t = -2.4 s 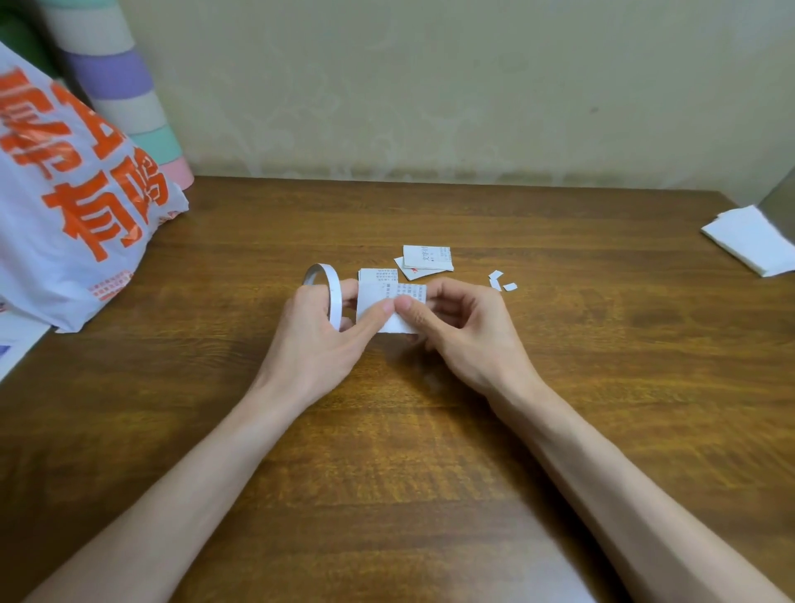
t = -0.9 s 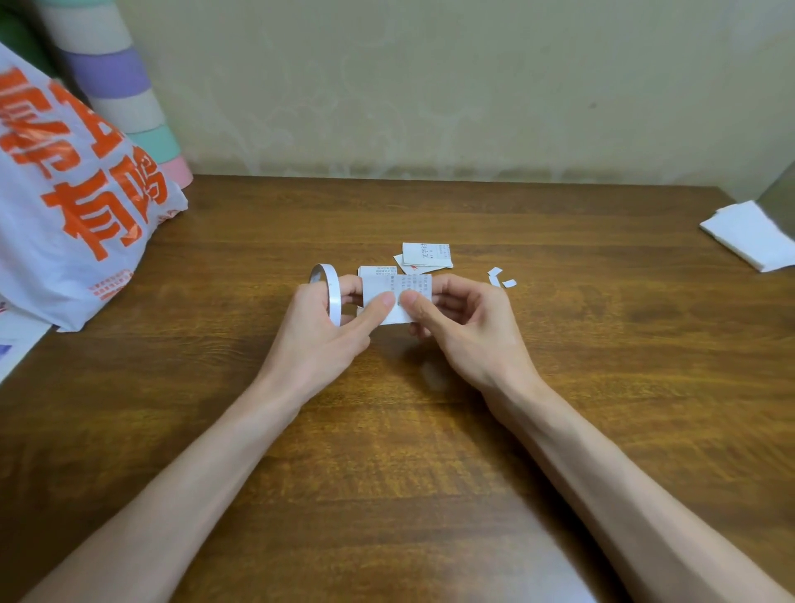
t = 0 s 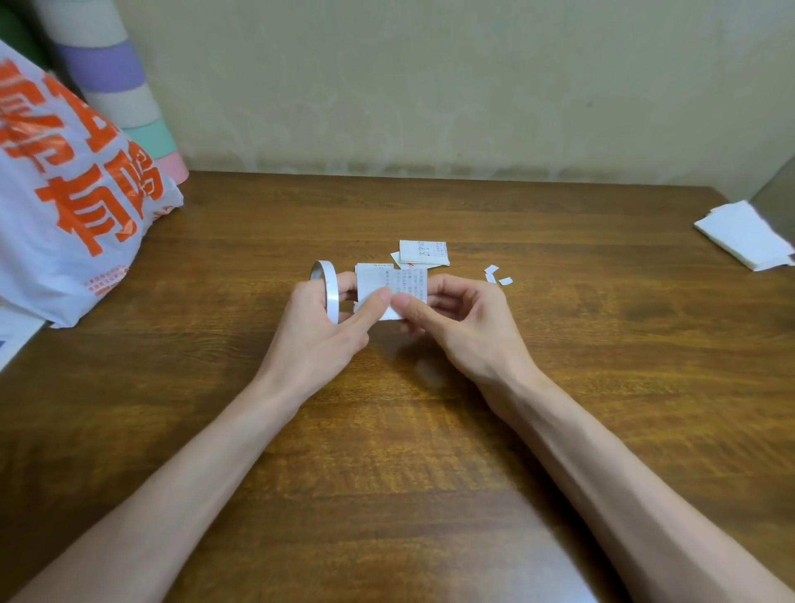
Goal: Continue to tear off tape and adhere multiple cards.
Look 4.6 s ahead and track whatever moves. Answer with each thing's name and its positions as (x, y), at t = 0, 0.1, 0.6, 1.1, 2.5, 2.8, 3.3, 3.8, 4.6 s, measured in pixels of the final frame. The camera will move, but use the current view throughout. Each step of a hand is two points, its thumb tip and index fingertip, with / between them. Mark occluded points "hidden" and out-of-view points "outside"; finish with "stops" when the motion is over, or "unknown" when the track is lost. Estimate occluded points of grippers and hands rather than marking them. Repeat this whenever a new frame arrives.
white tape roll: (325, 291) (326, 292) (326, 291) (322, 291) (328, 277) (335, 272) (364, 255) (383, 259) (368, 273)
white printed card: (393, 295) (397, 291) (395, 295) (390, 294) (423, 269) (441, 241) (425, 251) stops
left hand: (383, 289)/(393, 281) (383, 289)/(392, 284) (390, 291)/(397, 287) (380, 288)/(386, 276) (371, 274)/(396, 288) (376, 273)/(400, 295) (376, 283)/(397, 301) (383, 276)/(409, 279) (376, 282)/(393, 293)
right hand: (401, 301)/(400, 299) (404, 299)/(402, 296) (409, 290)/(405, 302) (403, 299)/(402, 307) (454, 269)/(451, 264) (466, 232)/(473, 223) (440, 249)/(457, 224) (397, 279)/(400, 241) (411, 284)/(409, 248)

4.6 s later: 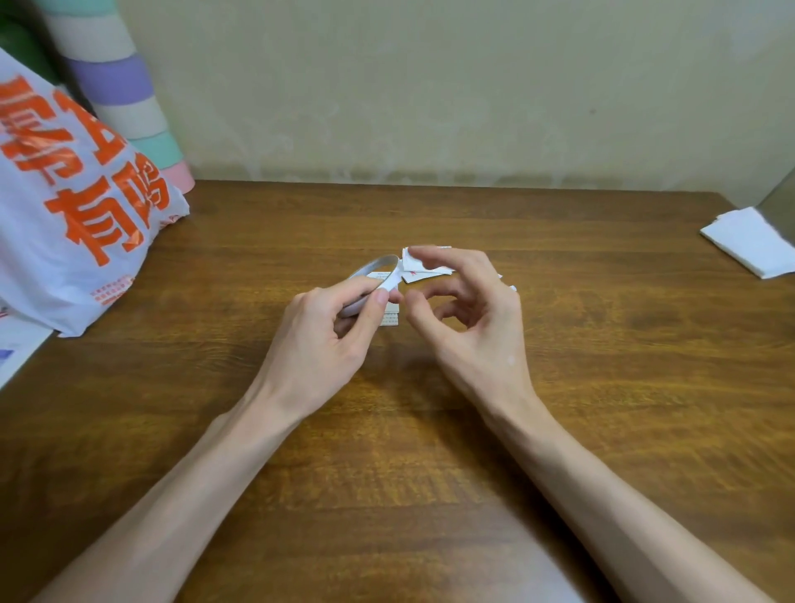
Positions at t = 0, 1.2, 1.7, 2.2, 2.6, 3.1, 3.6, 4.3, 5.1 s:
white tape roll: (371, 283) (363, 288) (364, 294) (370, 302) (369, 284) (386, 342) (328, 287) (323, 286) (320, 287)
small piece of double-sided tape: hidden hidden hidden hidden (407, 276) (391, 289) (416, 274) (398, 285) (391, 279)
left hand: (379, 292)/(396, 303) (381, 300)/(389, 326) (382, 303)/(389, 332) (388, 308)/(386, 337) (366, 273)/(380, 313) (428, 326)/(439, 372) (388, 280)/(397, 280) (397, 287)/(391, 289) (391, 277)/(388, 284)
right hand: (414, 294)/(412, 258) (401, 318)/(398, 296) (395, 316)/(400, 288) (399, 315)/(402, 319) (420, 281)/(418, 285) (404, 297)/(401, 287) (427, 280)/(413, 282) (421, 286)/(398, 295) (422, 325)/(386, 281)

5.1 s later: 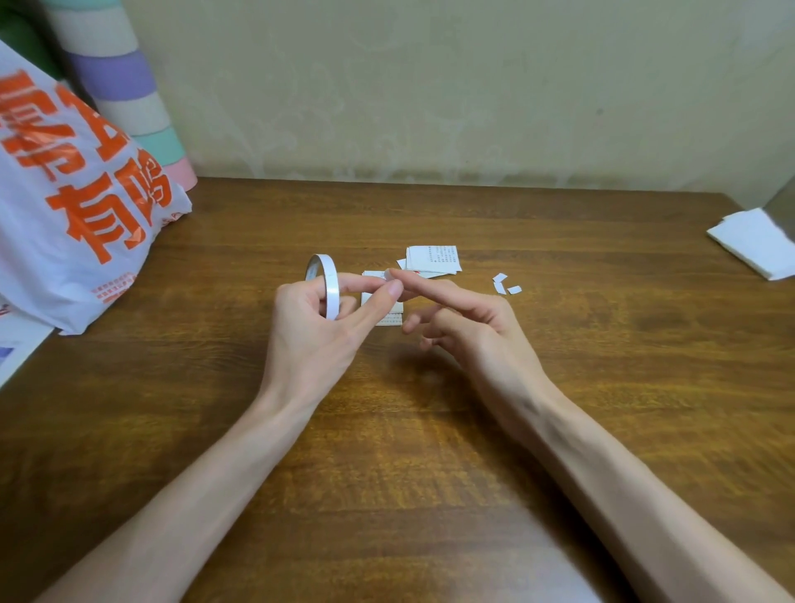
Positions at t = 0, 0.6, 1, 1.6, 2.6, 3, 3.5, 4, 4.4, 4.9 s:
small piece of double-sided tape: (396, 279) (389, 280) (391, 279) (390, 281) (390, 280) (389, 280) (388, 292) (413, 293) (414, 295) (406, 294)
left hand: (397, 277)/(393, 284) (393, 279)/(385, 284) (390, 278)/(390, 285) (387, 280)/(387, 283) (387, 279)/(387, 284) (385, 280)/(385, 285) (385, 295)/(384, 303) (381, 286)/(393, 292) (399, 291)/(403, 286) (405, 289)/(401, 289)
right hand: (427, 326)/(391, 281) (417, 336)/(390, 275) (423, 335)/(391, 278) (416, 335)/(392, 281) (422, 337)/(391, 280) (422, 336)/(392, 282) (424, 333)/(392, 292) (422, 300)/(418, 297) (431, 309)/(415, 296) (430, 319)/(404, 303)

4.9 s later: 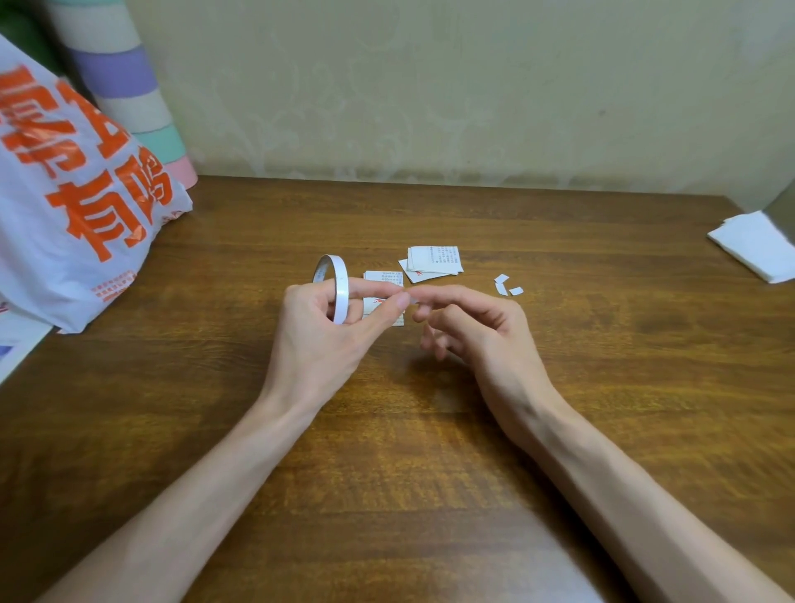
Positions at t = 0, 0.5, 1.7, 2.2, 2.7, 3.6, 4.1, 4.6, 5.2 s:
white tape roll: (332, 288) (318, 284) (335, 291) (342, 297) (351, 300) (352, 301) stops
small piece of double-sided tape: (409, 295) (395, 290) (411, 299) (410, 294) (417, 296) (421, 296) (422, 294) (426, 294) (431, 290)
left hand: (407, 289)/(404, 289) (395, 286)/(390, 294) (403, 293)/(402, 304) (404, 298)/(407, 300) (400, 308)/(416, 301) (402, 308)/(424, 296) (402, 311)/(424, 296) (402, 314)/(426, 295) (398, 315)/(413, 314)
right hand: (432, 319)/(406, 303) (429, 329)/(399, 296) (428, 299)/(422, 290) (431, 297)/(442, 297) (424, 309)/(434, 308) (426, 302)/(430, 306) (429, 303)/(427, 302) (432, 303)/(431, 302) (437, 300)/(436, 302)

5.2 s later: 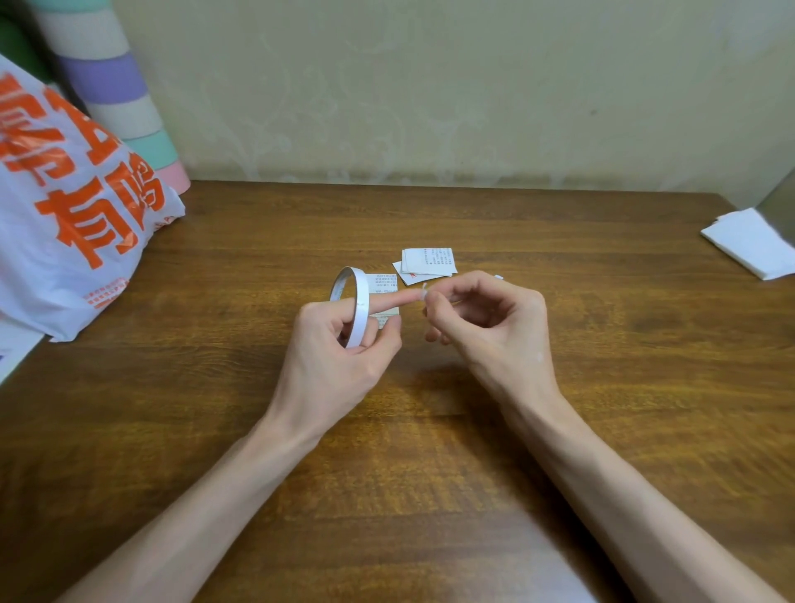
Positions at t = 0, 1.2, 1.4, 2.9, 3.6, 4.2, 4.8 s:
white tape roll: (350, 306) (350, 306) (346, 305) (297, 282) (322, 291) (331, 296) (334, 298)
white printed card with red mark: (378, 291) (378, 291) (378, 291) (392, 298) (412, 354) stops
small piece of double-sided tape: (424, 292) (414, 290) (412, 287) (355, 254) (388, 278) (393, 290) (399, 292)
left hand: (391, 318)/(406, 317) (398, 310)/(416, 287) (393, 308)/(412, 288) (346, 274)/(357, 252) (372, 293)/(388, 281) (377, 302)/(393, 294) (381, 306)/(398, 296)
right hand: (430, 302)/(429, 304) (482, 284)/(472, 278) (502, 284)/(503, 282) (404, 310)/(397, 277) (412, 346)/(426, 339) (417, 315)/(402, 298) (419, 305)/(409, 294)

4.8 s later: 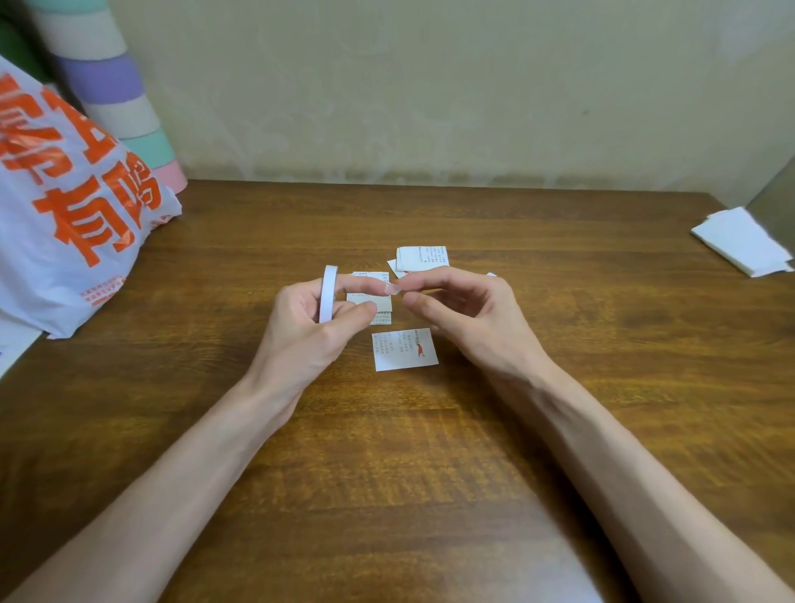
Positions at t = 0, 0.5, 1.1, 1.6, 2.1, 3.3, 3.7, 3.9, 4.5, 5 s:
small piece of double-sided tape: (391, 288) (399, 288) (412, 277) (407, 318) (402, 338) (403, 345) (405, 345) hidden hidden hidden
left hand: (374, 302)/(390, 292) (378, 304)/(396, 291) (363, 310)/(359, 314) (385, 343)/(369, 340) (394, 363)/(379, 346) (395, 362)/(401, 345) (397, 360)/(401, 344) (397, 363)/(404, 345) (397, 357)/(387, 293) (396, 356)/(385, 289)
right hand: (412, 301)/(402, 291) (416, 293)/(408, 296) (426, 281)/(422, 288) (424, 292)/(415, 322) (412, 316)/(407, 345) (413, 319)/(406, 345) (419, 328)/(421, 340) (406, 335)/(412, 339) (414, 302)/(416, 312) (396, 337)/(403, 311)

